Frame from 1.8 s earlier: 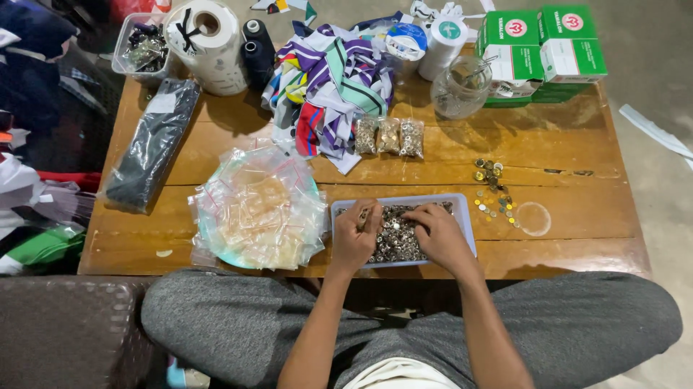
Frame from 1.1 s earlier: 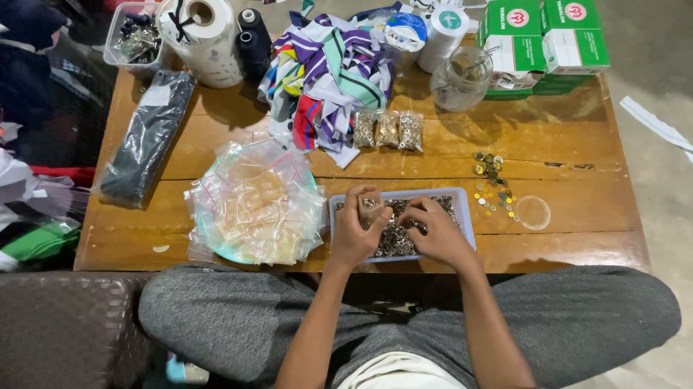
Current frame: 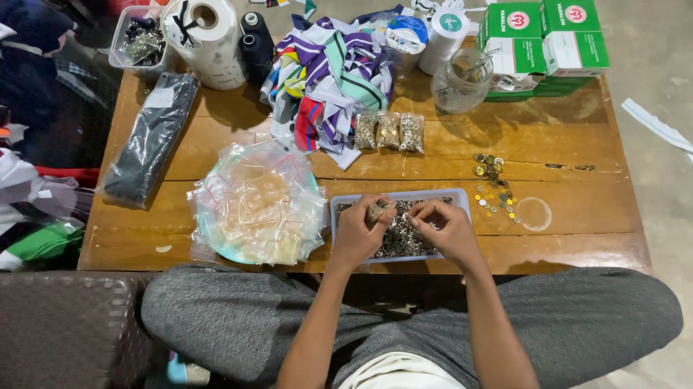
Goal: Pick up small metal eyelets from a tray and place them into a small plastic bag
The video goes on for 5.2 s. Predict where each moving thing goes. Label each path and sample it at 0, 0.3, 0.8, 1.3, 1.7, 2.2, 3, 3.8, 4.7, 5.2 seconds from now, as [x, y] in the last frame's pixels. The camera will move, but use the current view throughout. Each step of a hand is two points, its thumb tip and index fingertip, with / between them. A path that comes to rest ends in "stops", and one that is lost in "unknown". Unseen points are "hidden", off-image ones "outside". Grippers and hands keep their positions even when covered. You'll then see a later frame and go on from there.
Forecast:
small clear plastic bag of metal eyelets: [377, 213] [377, 213] [378, 214] [379, 217] [386, 222] [388, 222] [400, 222] [390, 215] [383, 212] [385, 216]
left hand: [395, 210]/[389, 204] [396, 209]/[389, 204] [396, 210]/[390, 205] [400, 217]/[395, 213] [405, 227]/[402, 217] [400, 236]/[404, 212] [400, 238]/[409, 214] [402, 224]/[397, 206] [399, 213]/[402, 205] [402, 216]/[400, 208]
right hand: [410, 224]/[415, 224] [408, 222]/[412, 219] [406, 225]/[407, 211] [409, 218]/[409, 207] [402, 220]/[403, 213] [406, 225]/[398, 217] [413, 219]/[409, 213] [408, 228]/[402, 209] stops

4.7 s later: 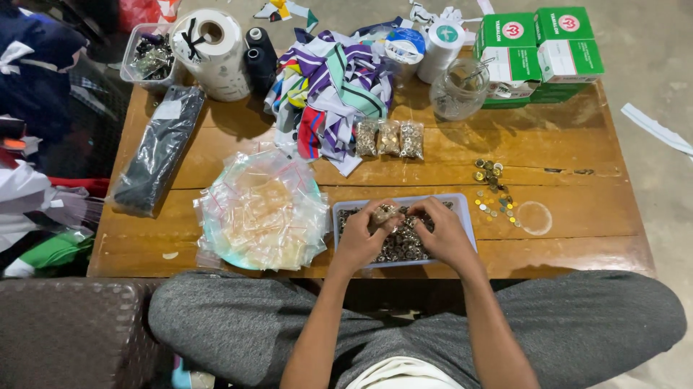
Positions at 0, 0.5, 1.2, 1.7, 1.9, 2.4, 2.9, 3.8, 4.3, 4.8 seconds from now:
small clear plastic bag of metal eyelets: [383, 216] [385, 221] [381, 220] [367, 216] [366, 217] [370, 217] [368, 217] [383, 221] [390, 225] [364, 213]
left hand: [399, 217]/[402, 209] [402, 220]/[400, 212] [401, 216]/[396, 211] [386, 209]/[384, 207] [383, 209]/[382, 208] [387, 211]/[384, 211] [387, 208]/[384, 208] [402, 220]/[396, 216] [405, 231]/[404, 225] [382, 208]/[376, 213]
right hand: [414, 222]/[409, 213] [411, 216]/[405, 211] [417, 207]/[417, 207] [405, 224]/[402, 214] [403, 226]/[402, 218] [412, 211]/[408, 203] [416, 227]/[411, 219] [417, 216]/[418, 208] [411, 218]/[408, 210] [409, 235]/[404, 223]

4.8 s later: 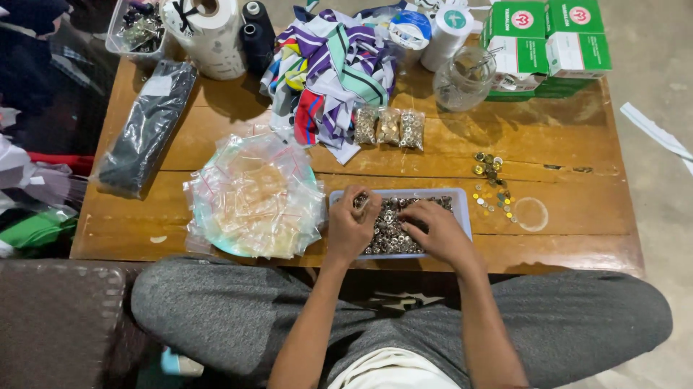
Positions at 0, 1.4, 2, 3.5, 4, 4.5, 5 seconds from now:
small clear plastic bag of metal eyelets: [361, 204] [381, 210] [372, 203] [386, 221] [388, 221] [388, 218] [377, 214]
left hand: [379, 199]/[373, 204] [388, 213]/[391, 201] [382, 196]/[385, 195] [404, 227]/[402, 216] [405, 226]/[402, 215] [406, 228]/[400, 213] [395, 214]/[391, 213]
right hand: [406, 227]/[400, 214] [406, 214]/[407, 208] [396, 241]/[392, 229] [402, 221]/[405, 215] [403, 220]/[404, 213] [413, 214]/[418, 204] [416, 215]/[420, 202]

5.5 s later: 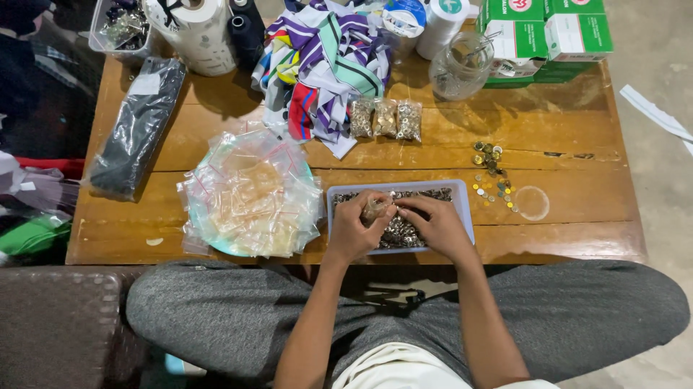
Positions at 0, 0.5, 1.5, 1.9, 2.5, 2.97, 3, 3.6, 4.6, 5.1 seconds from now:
small clear plastic bag of metal eyelets: [375, 209] [374, 208] [383, 213] [387, 207] [378, 196] [368, 192] [368, 192] [371, 195] [382, 205] [383, 209]
left hand: [393, 209]/[390, 207] [395, 209]/[389, 205] [401, 212]/[396, 202] [407, 215]/[399, 198] [399, 202]/[385, 181] [387, 195]/[379, 179] [386, 195]/[380, 179] [388, 195]/[386, 184] [400, 211]/[389, 194] [402, 213]/[395, 201]
right hand: [399, 213]/[393, 202] [412, 210]/[402, 193] [416, 203]/[418, 192] [419, 200]/[421, 184] [400, 220]/[391, 206] [405, 214]/[401, 191] [407, 214]/[403, 189] [404, 210]/[404, 195] [418, 199]/[414, 195] [417, 197]/[410, 187]

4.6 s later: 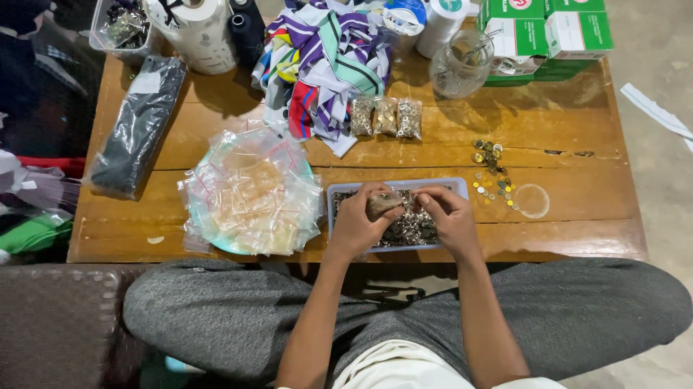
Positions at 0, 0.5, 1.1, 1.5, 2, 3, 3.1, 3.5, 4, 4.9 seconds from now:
small clear plastic bag of metal eyelets: [382, 203] [384, 207] [371, 203] [370, 202] [368, 199] [371, 195] [370, 193] [367, 193] [387, 206] [366, 189]
left hand: [400, 209]/[389, 192] [402, 211]/[396, 198] [393, 201]/[386, 198] [388, 198]/[383, 196] [386, 196]/[380, 191] [391, 198]/[377, 182] [389, 197]/[376, 181] [388, 192]/[381, 179] [397, 217]/[395, 194] [386, 191]/[375, 179]
right hand: [419, 197]/[415, 193] [418, 195]/[411, 185] [406, 211]/[400, 202] [410, 206]/[400, 198] [406, 208]/[401, 196] [398, 215]/[393, 205] [399, 214]/[394, 205] [404, 205]/[399, 202] [402, 202]/[397, 197] [394, 212]/[389, 206]

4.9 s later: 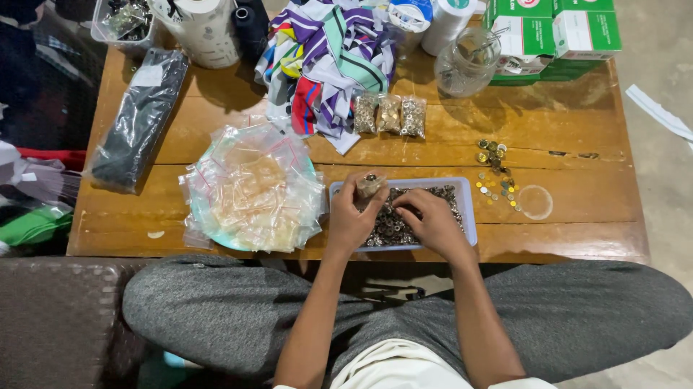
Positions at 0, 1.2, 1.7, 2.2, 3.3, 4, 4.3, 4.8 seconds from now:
small clear plastic bag of metal eyelets: [369, 187] [378, 194] [387, 204] stops
left hand: [389, 189]/[379, 178] [393, 197]/[388, 181] [394, 208]/[397, 193] [394, 211]/[405, 193] [398, 199]/[402, 189] [386, 193]/[391, 189] [388, 193]/[398, 184] [387, 195]/[392, 193]
right hand: [396, 211]/[392, 204] [409, 201]/[410, 190] [398, 198]/[392, 193] [400, 204]/[400, 195] [408, 197]/[407, 193] [399, 201]/[398, 193] [402, 196]/[399, 191] [396, 202]/[394, 194]

